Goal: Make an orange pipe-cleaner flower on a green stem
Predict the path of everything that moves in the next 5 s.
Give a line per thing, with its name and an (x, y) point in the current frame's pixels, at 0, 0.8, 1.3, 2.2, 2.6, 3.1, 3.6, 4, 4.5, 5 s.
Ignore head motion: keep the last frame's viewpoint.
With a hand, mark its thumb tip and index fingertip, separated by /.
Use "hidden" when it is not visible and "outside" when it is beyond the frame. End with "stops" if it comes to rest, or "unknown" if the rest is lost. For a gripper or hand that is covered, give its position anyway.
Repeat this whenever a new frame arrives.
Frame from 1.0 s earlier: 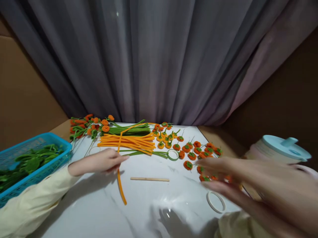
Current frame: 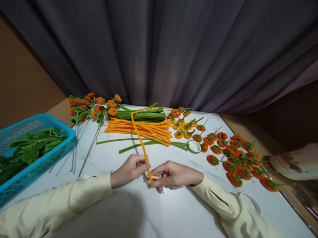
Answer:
long orange pipe cleaner: (139, 137) (138, 136) (138, 135) (139, 134) (138, 136) (143, 133) (143, 132) (144, 130) (149, 131) (154, 132)
left hand: (154, 167)/(145, 171) (156, 172)/(150, 178) (156, 171)/(148, 180) (154, 173)/(145, 180) (153, 179)/(150, 181) (153, 177)/(148, 182) (151, 174)/(147, 181) (151, 174)/(147, 182) (148, 178)/(146, 185) (148, 177)/(146, 185)
right hand: (154, 187)/(150, 186) (153, 188)/(156, 190) (151, 187)/(161, 189) (155, 185)/(159, 190) (156, 184)/(163, 189) (156, 183)/(156, 180) (154, 178)/(156, 182) (153, 180)/(154, 181) (153, 186)/(155, 184) (151, 186)/(152, 181)

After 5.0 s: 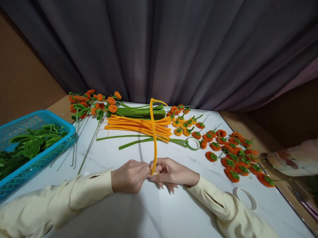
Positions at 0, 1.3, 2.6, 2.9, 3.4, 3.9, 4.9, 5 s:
long orange pipe cleaner: (154, 129) (139, 129) (143, 125) (140, 127) (139, 127) (140, 126) (138, 122) (129, 119)
wooden stick: (157, 174) (156, 170) (174, 168) (173, 164) (173, 162) (175, 162) (187, 163) (186, 166)
left hand: (147, 172)/(145, 180) (154, 168)/(146, 169) (156, 158)/(151, 163) (155, 156)/(151, 168) (154, 154)/(149, 169) (152, 160)/(149, 170) (139, 147)/(139, 162) (130, 145)/(132, 164)
right hand: (150, 180)/(151, 176) (150, 173)/(155, 176) (154, 171)/(152, 166) (156, 169)/(150, 165) (157, 167)/(152, 165) (160, 167)/(151, 161) (149, 143)/(137, 127) (135, 132)/(121, 120)

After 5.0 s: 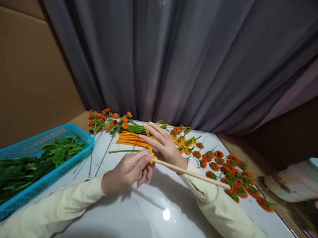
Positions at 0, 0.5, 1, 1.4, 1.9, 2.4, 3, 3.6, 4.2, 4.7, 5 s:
long orange pipe cleaner: (149, 138) (93, 121) (118, 143) (177, 145) (140, 159) (142, 173) (165, 208) (169, 205) (152, 130) (181, 210) outside
wooden stick: (189, 173) (137, 111) (146, 124) (136, 155) (148, 168) (179, 199) (175, 192) (175, 163) (108, 77) (159, 131) (185, 179)
left hand: (151, 155)/(149, 171) (81, 128)/(96, 124) (111, 140)/(118, 138) (129, 161)/(123, 170) (130, 168)/(128, 175) (123, 168)/(137, 177) (124, 192)/(144, 184) (131, 164)/(153, 158) (72, 101)/(80, 95) (131, 133)/(134, 136) (157, 165)/(156, 172)
right hand: (151, 147)/(142, 137) (110, 116)/(97, 112) (140, 158)/(129, 163) (151, 162)/(144, 170) (144, 159)/(149, 174) (137, 172)/(142, 187) (143, 178)/(141, 196) (145, 169)/(141, 177) (174, 140)/(177, 142) outside/(197, 226) (165, 198)/(153, 184)

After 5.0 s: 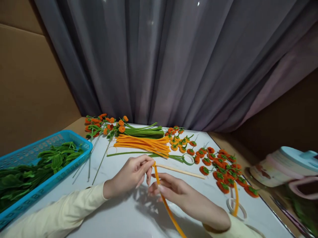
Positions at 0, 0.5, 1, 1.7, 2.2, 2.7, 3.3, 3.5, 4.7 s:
long orange pipe cleaner: (174, 221) (207, 235) (209, 229) (204, 231) (172, 157) (217, 198) (214, 229) (225, 232) (185, 215)
wooden stick: (179, 171) (160, 181) (182, 214) (163, 186) (175, 169) (180, 216) (174, 225) (171, 226) (171, 205)
left hand: (154, 161)/(153, 169) (156, 176)/(155, 182) (155, 190)/(158, 197) (157, 181)/(160, 183) (151, 157)/(147, 171) (156, 175)/(147, 188) (160, 188)/(150, 199) (158, 186)/(147, 196) (150, 189)/(151, 197)
right hand: (162, 187)/(152, 179) (175, 193)/(165, 192) (160, 187)/(166, 206) (160, 184)/(167, 202) (174, 160)/(179, 165) (244, 204)/(235, 202) (218, 228)/outside (190, 196)/(183, 187) (158, 187)/(156, 200)

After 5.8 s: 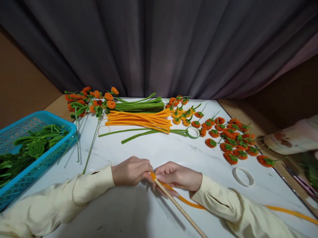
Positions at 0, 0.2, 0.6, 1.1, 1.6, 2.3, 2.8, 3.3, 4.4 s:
long orange pipe cleaner: (199, 206) (199, 208) (194, 200) (192, 192) (276, 211) (193, 201) (188, 199) (188, 197) (194, 193)
wooden stick: (180, 209) (176, 201) (173, 195) (172, 202) (173, 201) (181, 198) (179, 180) (167, 159) (179, 187)
left hand: (151, 176)/(150, 176) (151, 176)/(150, 177) (153, 166)/(146, 175) (154, 168)/(149, 176) (154, 169)/(152, 176) (152, 181)/(155, 176) (151, 174)/(159, 168) (152, 157)/(150, 161) (154, 161)/(152, 167)
right hand: (157, 177)/(155, 188) (157, 177)/(156, 190) (156, 172)/(154, 185) (156, 173)/(154, 183) (154, 173)/(159, 184) (156, 177)/(156, 190) (155, 175)/(153, 195) (151, 168)/(152, 192) (158, 167)/(161, 181)

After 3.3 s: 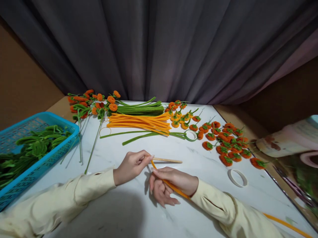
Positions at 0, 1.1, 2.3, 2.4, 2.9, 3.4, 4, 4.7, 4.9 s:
long orange pipe cleaner: (186, 196) (192, 191) (189, 198) (190, 200) (196, 204) (195, 197) (193, 192) (271, 219) (272, 220)
wooden stick: (167, 160) (178, 186) (174, 164) (173, 164) (161, 174) (172, 199) (176, 171) (176, 170) (177, 167)
left hand: (152, 157)/(150, 162) (155, 161)/(152, 167) (153, 158)/(158, 159) (152, 159)/(159, 160) (153, 165)/(153, 173) (157, 163)/(153, 173) (155, 154)/(151, 160) (154, 154)/(156, 154) (155, 154)/(158, 156)
right hand: (152, 168)/(152, 191) (159, 167)/(161, 180) (151, 172)/(153, 186) (150, 174)/(154, 188) (153, 183)/(164, 202) (158, 166)/(166, 180) (159, 161)/(160, 168) (158, 158)/(154, 168) (158, 157)/(154, 167)

